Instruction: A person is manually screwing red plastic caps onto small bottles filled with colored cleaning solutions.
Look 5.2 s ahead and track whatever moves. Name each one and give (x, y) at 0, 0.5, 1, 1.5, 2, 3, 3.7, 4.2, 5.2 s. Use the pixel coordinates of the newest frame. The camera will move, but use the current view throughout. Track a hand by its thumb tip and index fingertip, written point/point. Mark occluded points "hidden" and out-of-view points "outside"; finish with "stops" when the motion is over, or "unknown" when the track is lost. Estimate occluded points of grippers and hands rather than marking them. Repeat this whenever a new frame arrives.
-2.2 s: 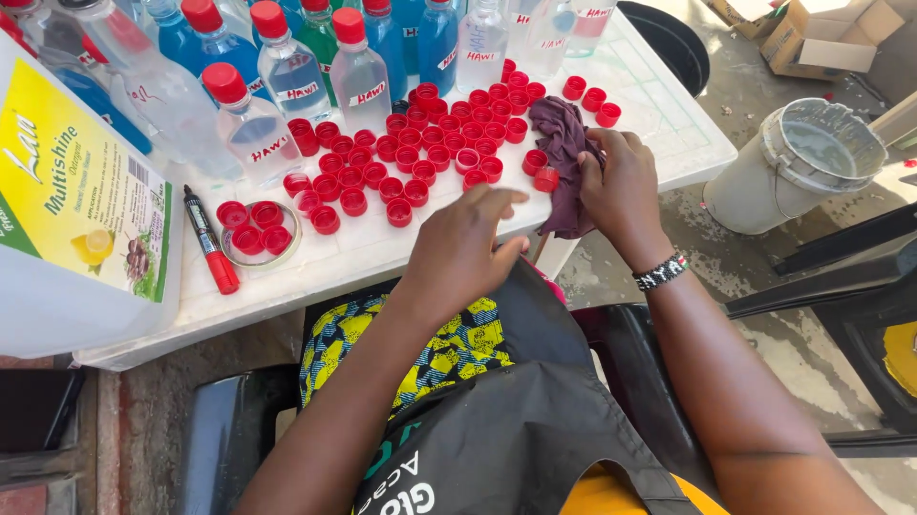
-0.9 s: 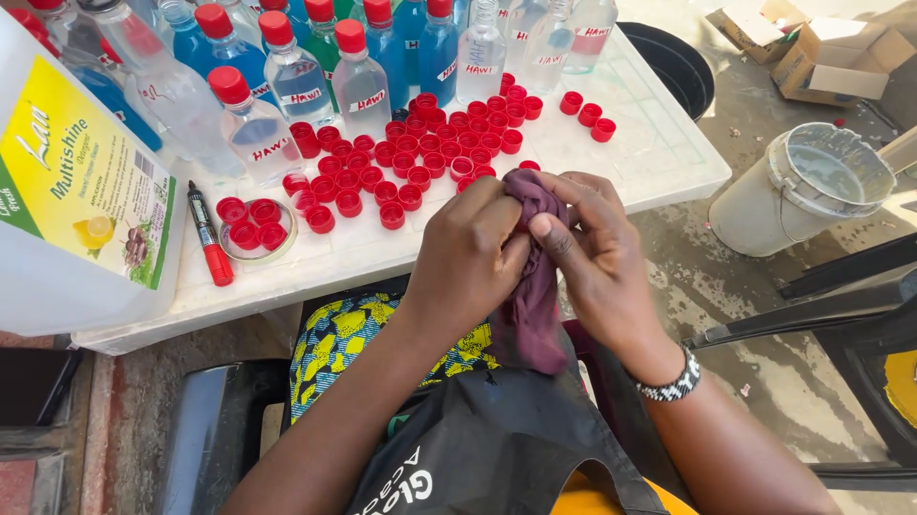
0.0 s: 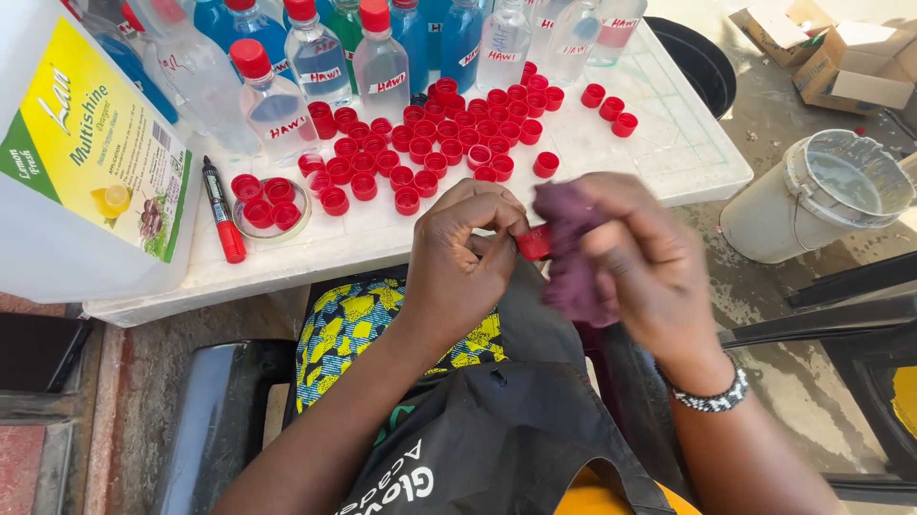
purple cloth: (572, 250) (551, 274) (577, 271) (542, 271) (570, 250) (560, 278) (561, 262) (581, 261) (544, 282)
red bottle cap: (534, 243) (536, 241) (566, 229) (535, 213) (534, 218) (542, 237) (517, 214) (517, 216) (507, 227)
left hand: (511, 227)/(523, 241) (525, 231)/(543, 227) (564, 252)/(552, 211) (536, 237)/(542, 192) (536, 232)/(532, 189) (558, 252)/(543, 217) (510, 226)/(517, 180) (507, 229)/(518, 187) (506, 237)/(507, 195)
right hand: (595, 225)/(568, 193) (568, 218)/(576, 203) (617, 192)/(601, 192) (556, 244)/(562, 211) (600, 215)/(603, 182) (577, 225)/(561, 202) (622, 206)/(599, 179) (604, 217)/(592, 184) (535, 230)/(537, 205)

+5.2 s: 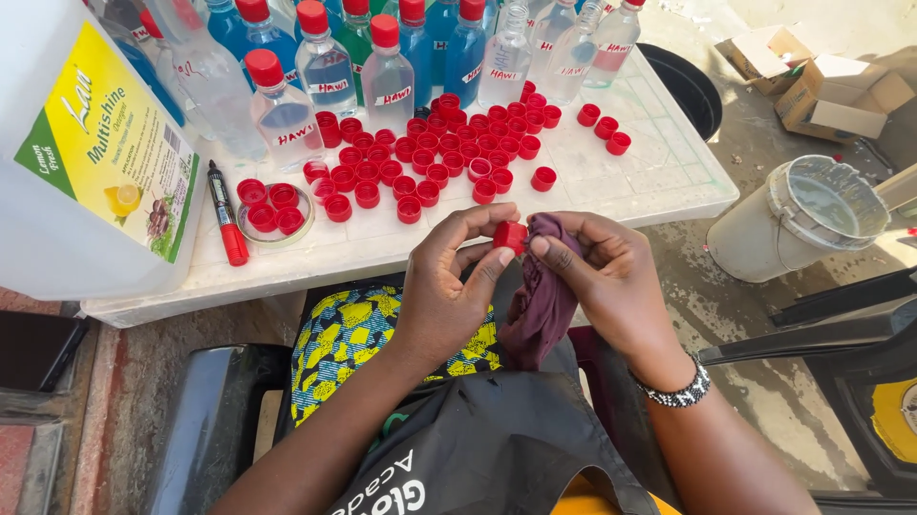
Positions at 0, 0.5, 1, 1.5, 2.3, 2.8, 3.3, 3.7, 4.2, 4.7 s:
purple cloth: (542, 293) (638, 131) (578, 167) (580, 144) stops
red bottle cap: (510, 237) (460, 213) (466, 220) (480, 202) outside (612, 1) (596, 76) (463, 135) (469, 126) (470, 138)
small bottle of clear liquid: (570, 61) (570, 61) (570, 61) (570, 61) (570, 61) (584, 50) (551, 154) (459, 191) (467, 186) (477, 202)
left hand: (509, 247)/(511, 207) (461, 222)/(465, 192) (467, 225)/(463, 194) (495, 207)/(466, 157) (446, 162)/(440, 137) (419, 153)/(413, 133) (439, 167)/(412, 118) (464, 197)/(447, 142) (475, 184)/(459, 136) (491, 208)/(480, 155)
right hand: (536, 241)/(538, 218) (697, 97)/(736, 101) (573, 178)/(583, 162) (481, 220)/(472, 186) (577, 18)/outside (590, 29)/outside (572, 108)/(592, 64) (443, 162)/(442, 129) (482, 137)/(463, 109) (493, 144)/(459, 121)

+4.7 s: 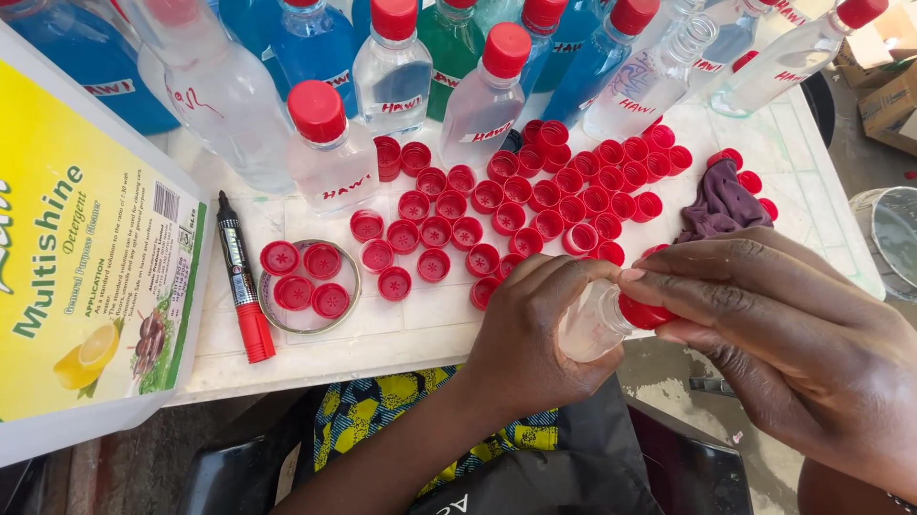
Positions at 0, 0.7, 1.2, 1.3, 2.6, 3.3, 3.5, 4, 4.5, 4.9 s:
red bottle cap: (648, 306) (683, 330) (700, 324) (702, 334) (688, 337) (672, 333) (684, 337) (688, 450) (689, 349) (708, 300)
small bottle of clear liquid: (593, 322) (612, 332) (624, 332) (624, 335) (610, 342) (600, 339) (611, 341) (622, 430) (616, 360) (628, 385)
left hand: (616, 344)/(619, 273) (631, 350)/(641, 297) (640, 345)/(647, 300) (641, 347)/(651, 302) (635, 360)/(647, 296) (620, 351)/(629, 284) (634, 344)/(633, 286) (648, 478)/(688, 422) (633, 391)/(635, 355) (647, 395)/(625, 395)
right hand: (685, 326)/(636, 278) (701, 381)/(669, 301) (664, 362)/(709, 307) (658, 351)/(717, 325) (670, 369)/(679, 318) (658, 378)/(658, 298) (647, 352)/(673, 314) (681, 428)/(685, 397) (658, 378)/(690, 321) (661, 382)/(669, 352)

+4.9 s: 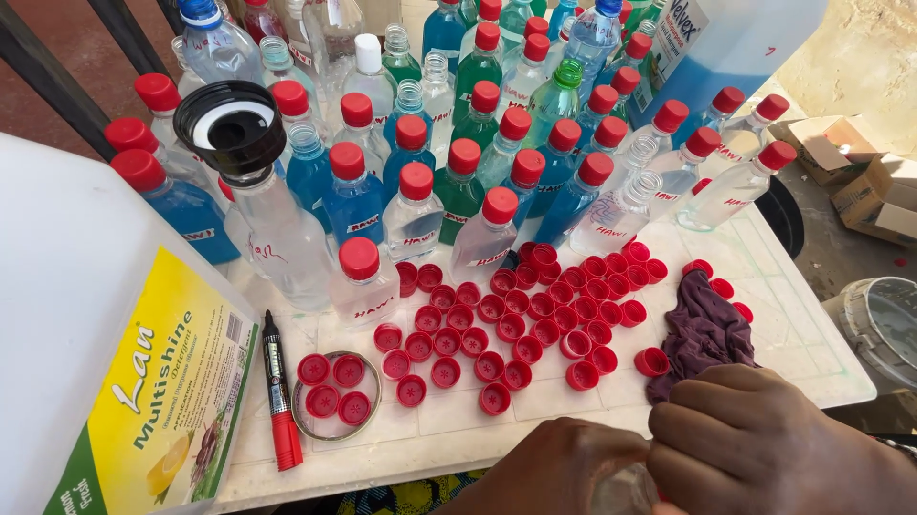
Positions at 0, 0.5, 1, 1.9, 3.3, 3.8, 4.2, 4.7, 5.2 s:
red bottle cap: (675, 409) (689, 360) (680, 205) (672, 65) (675, 69) (675, 69) hidden hidden hidden
small bottle of clear liquid: (623, 489) (640, 366) (643, 229) (646, 105) (653, 99) (653, 99) hidden hidden hidden
small bottle of green liquid: hidden hidden hidden hidden (669, 57) (628, 131) (577, 224) (460, 437) (489, 382)
left hand: (640, 499)/(621, 499) (638, 378)/(631, 308) (648, 326)/(630, 283) (628, 319)/(636, 323) (564, 325)/(539, 351) (607, 324)/(615, 313) (476, 339)/(477, 325) (411, 397)/(414, 379) (510, 425)/(485, 350)
right hand: (651, 486)/(656, 456) (652, 416)/(633, 332) unknown

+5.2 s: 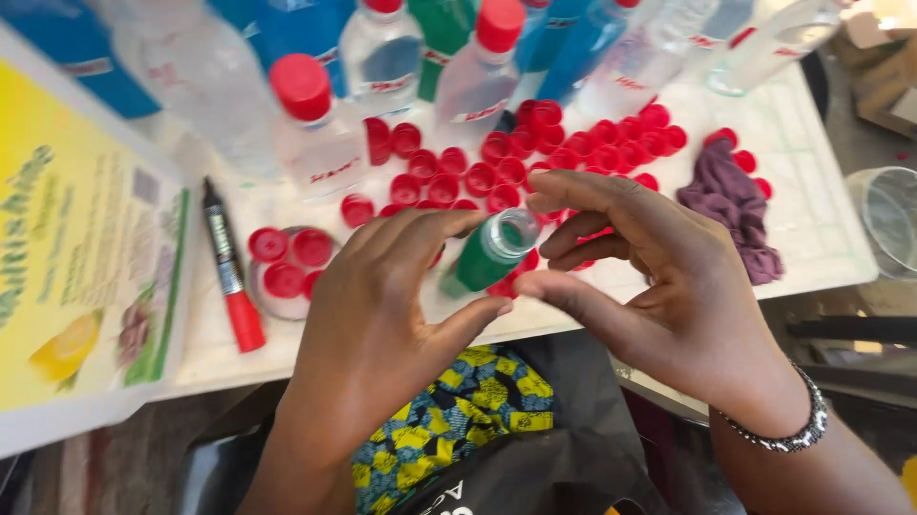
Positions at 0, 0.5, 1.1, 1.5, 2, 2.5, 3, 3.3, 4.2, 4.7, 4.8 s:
purple cloth: (731, 203) (705, 220) (901, 287) (553, 400) (463, 345) (479, 298) (533, 345) (561, 320) (545, 343) (648, 317) (649, 312)
small bottle of green liquid: (487, 255) (491, 256) (460, 279) (388, 371) (345, 452) (366, 439) (375, 432) (390, 446) (398, 419) (424, 410) (431, 398)
red bottle cap: hidden (520, 271) (520, 271) (520, 271) (520, 271) (568, 288) (575, 298) (613, 293) (633, 291) (697, 296) (710, 297)
left hand: (511, 304)/(483, 217) (545, 281)/(500, 208) (522, 274)/(446, 304) (464, 333)/(346, 443) (438, 400)/(354, 457) (441, 399)/(331, 489) (446, 393)/outside (458, 415)/outside (458, 393)/(294, 513) (480, 384)/(326, 487) (484, 376)/(334, 475)
right hand: (535, 282)/(543, 183) (688, 217)/(736, 185) outside/(881, 222) (575, 340)/(546, 312) (458, 336)/(451, 298) (437, 307)/(460, 266) (536, 352)/(514, 312) (575, 325)/(550, 282) (538, 360)/(519, 319) (648, 318)/(621, 283) (647, 313)/(622, 280)

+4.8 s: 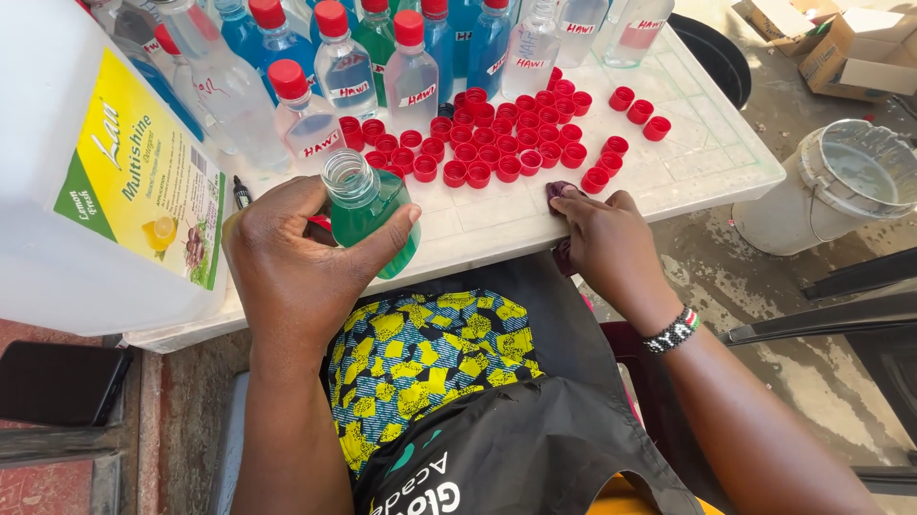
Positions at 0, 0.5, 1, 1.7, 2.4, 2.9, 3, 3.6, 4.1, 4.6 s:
purple cloth: (562, 205) (495, 245) (551, 236) (503, 290) (493, 324) (536, 277) (541, 272) (544, 275) (541, 281) (567, 309)
small bottle of green liquid: (368, 210) (399, 209) (408, 216) (413, 219) (464, 224) (443, 223) (446, 226) (457, 238) (466, 244) (514, 292)
left hand: (407, 206)/(312, 252) (435, 198)/(353, 238) (444, 208)/(362, 242) (447, 208)/(374, 246) (499, 216)/(431, 248) (475, 218)/(415, 247) (479, 223)/(413, 252) (498, 236)/(441, 251) (504, 243)/(449, 255) (544, 314)/(530, 293)
right hand: (574, 219)/(552, 201) (497, 283)/(480, 253) (563, 249)/(548, 232) (521, 253)/(516, 243) (493, 276)/(478, 276) (542, 238)/(531, 236) (548, 234)/(538, 233) (546, 237)/(536, 239) (539, 244)/(531, 250) (550, 280)/(537, 250)

